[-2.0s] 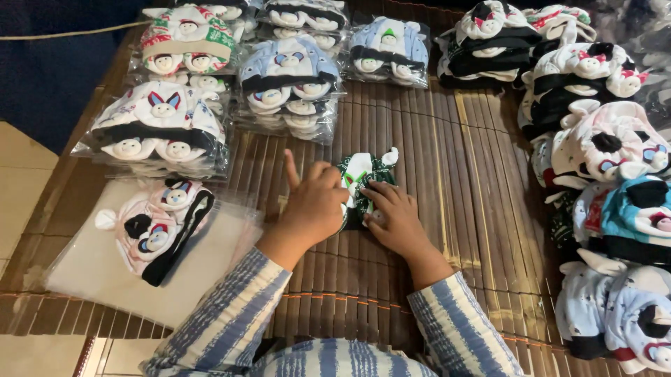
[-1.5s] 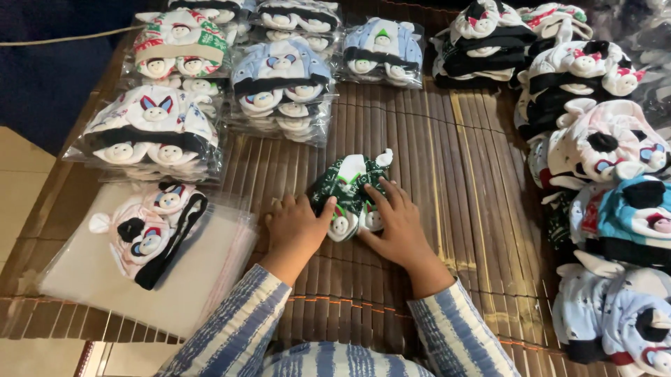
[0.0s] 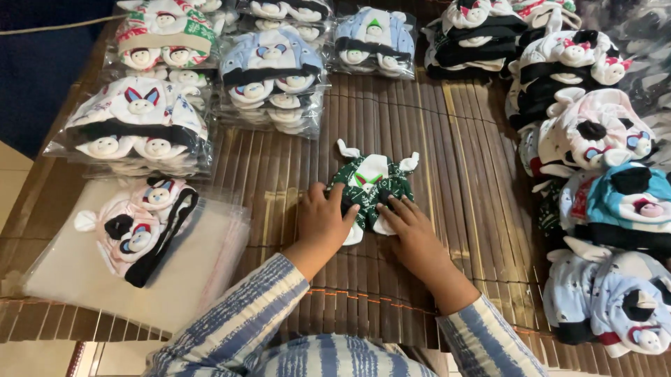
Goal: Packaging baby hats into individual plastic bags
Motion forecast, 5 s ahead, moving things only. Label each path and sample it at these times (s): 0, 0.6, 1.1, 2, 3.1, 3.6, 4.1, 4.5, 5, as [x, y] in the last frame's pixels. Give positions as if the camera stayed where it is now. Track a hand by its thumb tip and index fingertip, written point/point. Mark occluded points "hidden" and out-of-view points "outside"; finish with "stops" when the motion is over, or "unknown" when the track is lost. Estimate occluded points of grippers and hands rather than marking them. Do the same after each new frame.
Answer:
green and white baby hat: [370, 186] [370, 186] [370, 186] [350, 210] [348, 191] [346, 196] [317, 187] [314, 180] [309, 187]
green baby bootie with bunny face: [353, 218] [328, 198] [298, 189] [293, 196] [293, 196] [293, 196] [293, 196] [303, 180] [394, 171]
green baby bootie with bunny face: [390, 213] [413, 205] [427, 204] [464, 205] [397, 217] [391, 227] [401, 224] stops
left hand: [357, 209]/[342, 187] [325, 216]/[332, 195] [306, 220]/[306, 192] [362, 209]/[364, 203] [378, 202]/[389, 189] [363, 214]/[369, 207] [363, 220]/[362, 213] [352, 212]/[357, 203] [361, 217]/[368, 203]
right hand: [391, 238]/[376, 205] [431, 207]/[427, 198] [414, 233]/[410, 212] [480, 215]/[480, 201] [382, 233]/[381, 221] [401, 236]/[396, 219] [320, 224]/[316, 202] [294, 206]/[283, 192] [419, 179]/[417, 161]

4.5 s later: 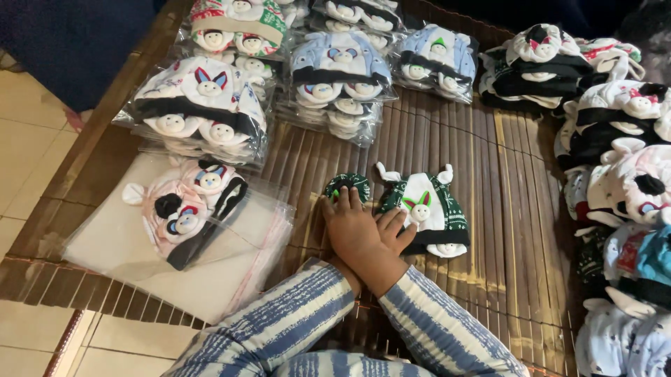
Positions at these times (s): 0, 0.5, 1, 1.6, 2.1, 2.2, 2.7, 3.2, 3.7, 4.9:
green baby bootie with bunny face: [347, 188] [452, 198] [452, 221] [442, 228] [413, 232] [409, 236] [406, 241] [403, 246] [400, 250] [400, 250]
left hand: [394, 230]/[398, 221] [401, 237]/[412, 223] [391, 234]/[400, 218] [393, 224]/[393, 216] [400, 212]/[397, 207] [404, 221]/[404, 211] [395, 226]/[402, 225] [392, 228]/[401, 224] [378, 232]/[391, 221] [375, 233]/[392, 217]
right hand: [333, 213]/[324, 197] [476, 211]/[476, 192] [434, 251]/[437, 226] [431, 253]/[434, 232] [403, 255]/[394, 236] [406, 252]/[399, 234] [393, 254]/[392, 244] [404, 249]/[398, 239] [453, 251]/[458, 228] [445, 257]/[453, 250]

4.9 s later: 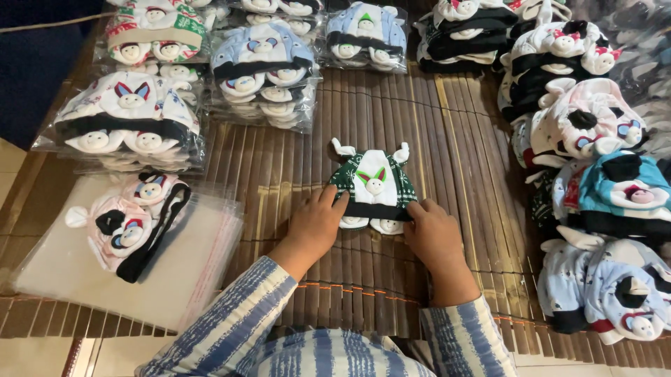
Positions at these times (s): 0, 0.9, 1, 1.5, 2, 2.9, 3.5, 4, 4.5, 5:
clear plastic bag: hidden hidden hidden hidden hidden hidden [106, 254] [110, 245] [196, 247] [247, 208]
left hand: [334, 211]/[347, 192] [363, 219]/[364, 224] [381, 222]/[379, 222] [387, 229]/[382, 229] [369, 195]/[360, 157] [335, 220]/[325, 182] [177, 267]/[173, 268] [195, 256]/[190, 229] [221, 248]/[198, 218] [300, 224]/[286, 197]
right hand: [408, 223]/[414, 215] [382, 203]/[377, 185] [388, 200]/[381, 182] [389, 202]/[380, 188] [373, 185]/[369, 161] [376, 188]/[375, 166] [266, 226]/[256, 191] [231, 227]/[221, 232] [313, 205]/[306, 217] [365, 217]/[351, 212]

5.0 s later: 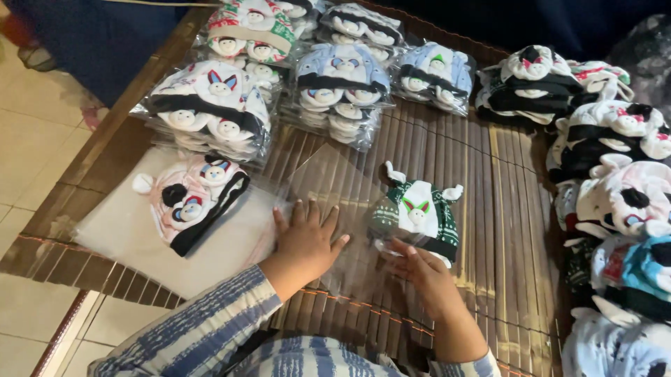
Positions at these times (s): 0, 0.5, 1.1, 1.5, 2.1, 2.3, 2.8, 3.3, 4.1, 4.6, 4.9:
green and white baby hat: [416, 218] [416, 218] [423, 219] [435, 223] [443, 223] [441, 223] [443, 222] [443, 211] [444, 213] [506, 217] [508, 219]
green baby bootie with bunny face: [386, 246] [386, 246] [386, 246] [386, 246] [417, 258] [416, 259] [424, 261] hidden hidden hidden hidden
clear plastic bag: [338, 215] [345, 214] [346, 223] [349, 219] [374, 214] [374, 214] [374, 214] [374, 214] [372, 225] [409, 224] [436, 211]
left hand: [345, 238]/[334, 209] [341, 242]/[336, 209] [319, 240]/[337, 212] [310, 231]/[338, 214] [411, 231]/[388, 211] [410, 233]/[386, 217] [411, 234]/[400, 214] [426, 227]/[417, 217] [336, 290]/[343, 255] [364, 298]/[374, 260] [387, 271]/[395, 242]
right hand: [410, 245]/[394, 237] [448, 241]/[463, 240] [447, 239]/[462, 243] [456, 237]/[474, 237] [448, 238]/[471, 245] [448, 236]/[468, 245] [443, 241]/[468, 238] [426, 232]/[446, 214] [438, 239]/[455, 214] [499, 236]/[524, 221] [495, 238]/[520, 222]

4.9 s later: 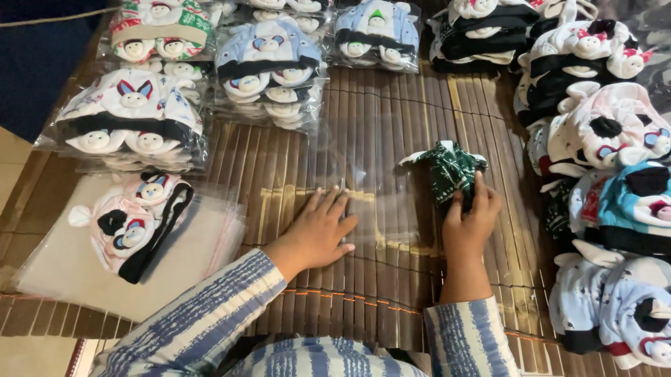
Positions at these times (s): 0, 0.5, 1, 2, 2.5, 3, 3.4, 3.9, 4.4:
green and white baby hat: [453, 174] [452, 169] [449, 166] [453, 170] [451, 169] [451, 172] [457, 177] [388, 269] [388, 248]
clear plastic bag: [362, 183] [368, 167] [359, 163] [363, 162] [363, 164] [345, 168] [340, 175] [332, 174] [338, 175]
left hand: [350, 248]/[354, 217] [360, 242]/[356, 212] [351, 207]/[374, 207] [346, 212]/[353, 216] [339, 213]/[361, 212] [340, 208]/[349, 211] [352, 217]/[351, 206] [347, 216]/[354, 200] [348, 217]/[362, 199]
right hand: [457, 194]/[478, 172] [455, 193]/[476, 169] [455, 191]/[475, 167] [454, 192]/[476, 169] [454, 191]/[476, 167] [462, 192]/[465, 171] [476, 198]/[476, 172] [425, 289]/[417, 263] [426, 270]/[417, 247]

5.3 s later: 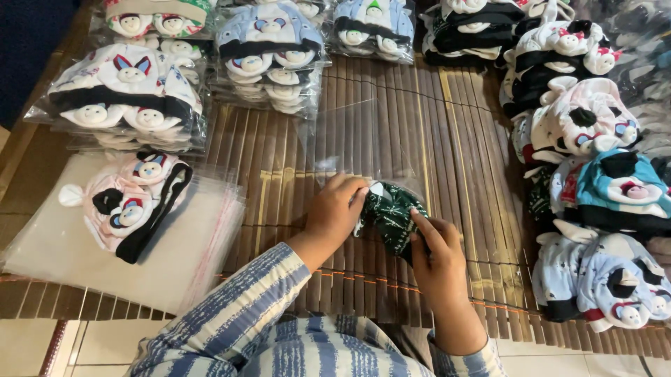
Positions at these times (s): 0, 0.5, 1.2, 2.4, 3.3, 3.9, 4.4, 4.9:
green and white baby hat: [396, 218] [409, 202] [409, 203] [391, 199] [389, 181] [384, 184] [376, 177] [362, 150]
clear plastic bag: [354, 152] [372, 146] [370, 143] [364, 162] [374, 165] [368, 166] [359, 158] [359, 156]
left hand: [368, 191]/[368, 186] [399, 213]/[409, 201] [384, 211]/[393, 189] [383, 220]/[391, 186] [415, 238]/[432, 209] [401, 233]/[414, 203] [409, 232]/[417, 205] [412, 230]/[416, 211]
right hand: [412, 235]/[410, 212] [418, 230]/[428, 212] [415, 229]/[442, 220] [389, 238]/[400, 226] [386, 220]/[401, 201] [390, 254]/[393, 229] [369, 251]/[378, 223] [360, 210]/[350, 182]

